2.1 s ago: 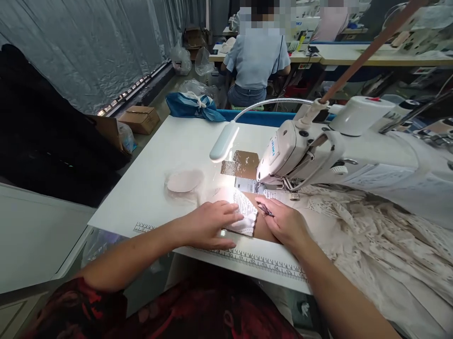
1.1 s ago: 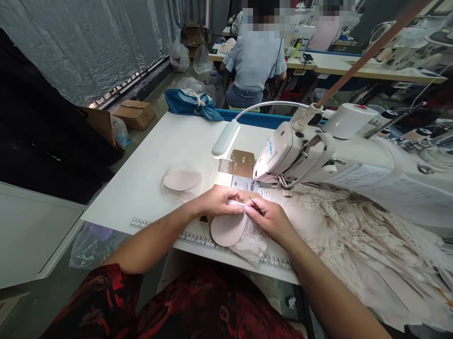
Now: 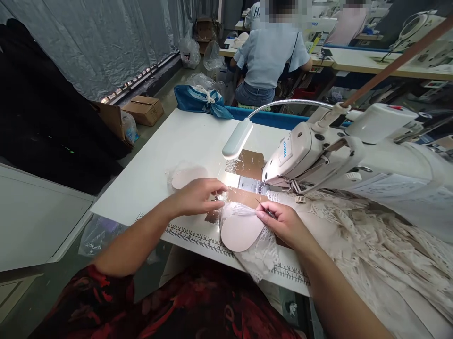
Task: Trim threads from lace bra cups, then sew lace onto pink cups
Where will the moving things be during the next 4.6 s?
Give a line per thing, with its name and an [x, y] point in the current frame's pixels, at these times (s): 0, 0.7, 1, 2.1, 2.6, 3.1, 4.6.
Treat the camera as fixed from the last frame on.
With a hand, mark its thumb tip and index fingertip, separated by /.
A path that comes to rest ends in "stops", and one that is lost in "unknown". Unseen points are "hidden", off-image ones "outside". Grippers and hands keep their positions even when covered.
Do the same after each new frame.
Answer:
pink bra cup with white lace: [244, 232] [233, 240] [234, 246] [237, 246] [235, 245] [266, 257] [266, 257]
pink bra cup with white lace: [187, 176] [187, 176] [187, 176] [187, 176] [187, 176] [208, 189] [236, 206]
small black thread snips: [268, 211] [266, 221] [247, 221] hidden hidden hidden [262, 203]
left hand: [224, 207]/[227, 200] [240, 219]/[240, 222] [245, 227]/[239, 233] [234, 225]/[224, 227] [220, 215]/[223, 216] [210, 184]/[212, 177] [242, 195]/[238, 196]
right hand: [257, 212]/[259, 219] [263, 222]/[254, 217] [245, 224]/[239, 219] unknown

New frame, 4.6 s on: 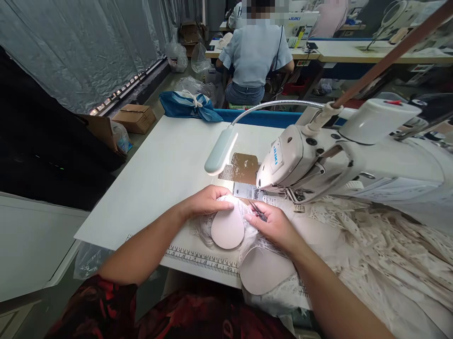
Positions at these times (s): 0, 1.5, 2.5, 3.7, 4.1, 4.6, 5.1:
pink bra cup with white lace: [227, 226] [231, 235] [222, 226] [238, 218] [241, 213] [240, 201] [238, 198]
small black thread snips: [258, 212] [257, 213] [257, 210] [260, 218] [259, 219] [258, 218] [258, 223]
left hand: [236, 206]/[232, 207] [235, 219]/[239, 215] [233, 204]/[235, 208] [246, 209]/[251, 202] [240, 216]/[253, 204] [241, 206]/[256, 199] [249, 212]/[254, 208]
right hand: [246, 214]/[243, 212] [245, 212]/[246, 216] [247, 211]/[243, 204] [261, 219]/[261, 221] [264, 222]/[254, 212] stops

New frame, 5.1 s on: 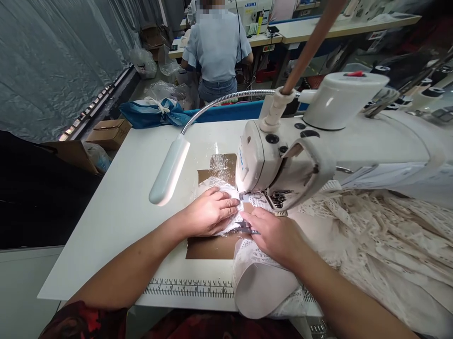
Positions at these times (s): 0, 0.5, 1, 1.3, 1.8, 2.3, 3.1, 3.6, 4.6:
pink bra cup with white lace: [265, 282] [265, 282] [252, 253] [247, 255] [181, 186] [173, 171] stops
pink bra cup with white lace: [222, 205] [221, 197] [216, 195] [202, 199] [124, 181] [123, 184] [122, 189] stops
small black thread snips: [247, 229] [246, 221] [279, 239] [267, 249] [188, 206] [236, 236] [311, 284] [303, 283] [303, 283]
pink cup with loose lace panel: hidden hidden hidden hidden hidden hidden [315, 231] [258, 337] [183, 306]
left hand: [234, 221]/[240, 214] [230, 210]/[237, 202] [224, 206]/[229, 193] [195, 201]/[201, 197] [115, 188]/[118, 185] [151, 202]/[150, 184] [290, 234]/[310, 216] [252, 278]/[238, 268] [176, 244]/[184, 238]
right hand: [252, 228]/[242, 216] [253, 223]/[242, 207] [275, 239]/[271, 234] [264, 248]/[264, 249] [186, 206]/[176, 189] [207, 257]/[196, 253] [316, 286]/[291, 262] [301, 277]/[287, 254] [189, 252]/[192, 258]

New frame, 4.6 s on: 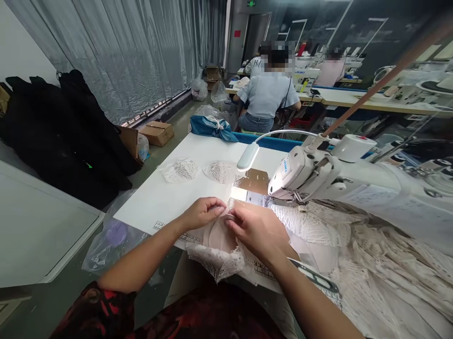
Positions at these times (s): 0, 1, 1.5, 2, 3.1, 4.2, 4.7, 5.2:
pink cup with loose lace panel: [218, 250] [257, 324] [255, 286] [254, 260] [263, 248] [253, 257] [253, 263] [255, 255]
pink cup with loose lace panel: [216, 231] [205, 201] [183, 190] stops
left hand: [223, 208]/[226, 209] [215, 205]/[217, 194] [219, 244]/[231, 218] [232, 259]/[235, 266] [241, 250]/[245, 239] [252, 256]/[258, 247] [259, 243]/[256, 250] [265, 228]/[255, 232]
right hand: [229, 219]/[230, 223] outside unknown

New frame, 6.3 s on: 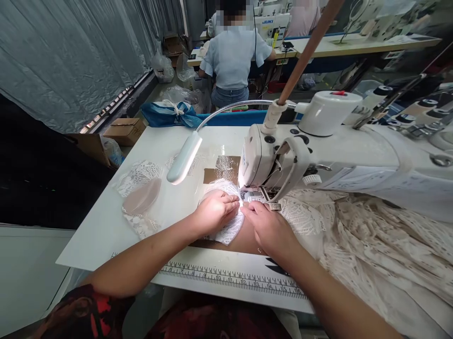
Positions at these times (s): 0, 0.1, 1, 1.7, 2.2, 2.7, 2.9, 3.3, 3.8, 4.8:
pink cup with loose lace panel: [225, 212] [224, 207] [223, 195] [187, 212] [174, 214] [144, 220] stops
pink cup with loose lace panel: [142, 204] [142, 204] [142, 204] [132, 211] [222, 259] [218, 287] [216, 298] [227, 301] [227, 302] [221, 295]
left hand: [239, 210]/[246, 208] [240, 208]/[246, 203] [235, 201]/[239, 190] [126, 214]/[133, 207] [189, 255]/[200, 222] [179, 265]/[182, 224] [197, 319]/[218, 275] outside/[211, 252] [194, 289]/[201, 283] [219, 309]/[220, 289]
right hand: [259, 219]/[244, 215] [257, 216]/[243, 209] [258, 215]/[242, 204] [236, 234]/[230, 223] [219, 245]/[216, 226] unknown

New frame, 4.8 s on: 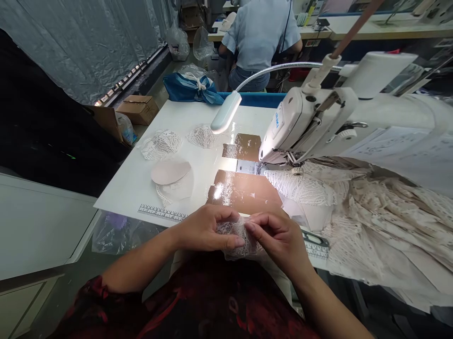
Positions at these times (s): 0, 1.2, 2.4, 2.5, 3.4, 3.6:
pink cup with loose lace panel: [239, 238] [245, 236] [254, 226] [255, 225] [250, 228] [248, 237]
left hand: [241, 242]/[240, 232] [250, 222]/[248, 227] [232, 233]/[240, 229] [231, 230]/[235, 228] [227, 214]/[236, 191] [246, 227]/[251, 215]
right hand: [247, 223]/[247, 230] [253, 220]/[257, 223] [277, 221]/[277, 220] [280, 220]/[279, 217] [262, 220]/[262, 221] [247, 224]/[255, 227]

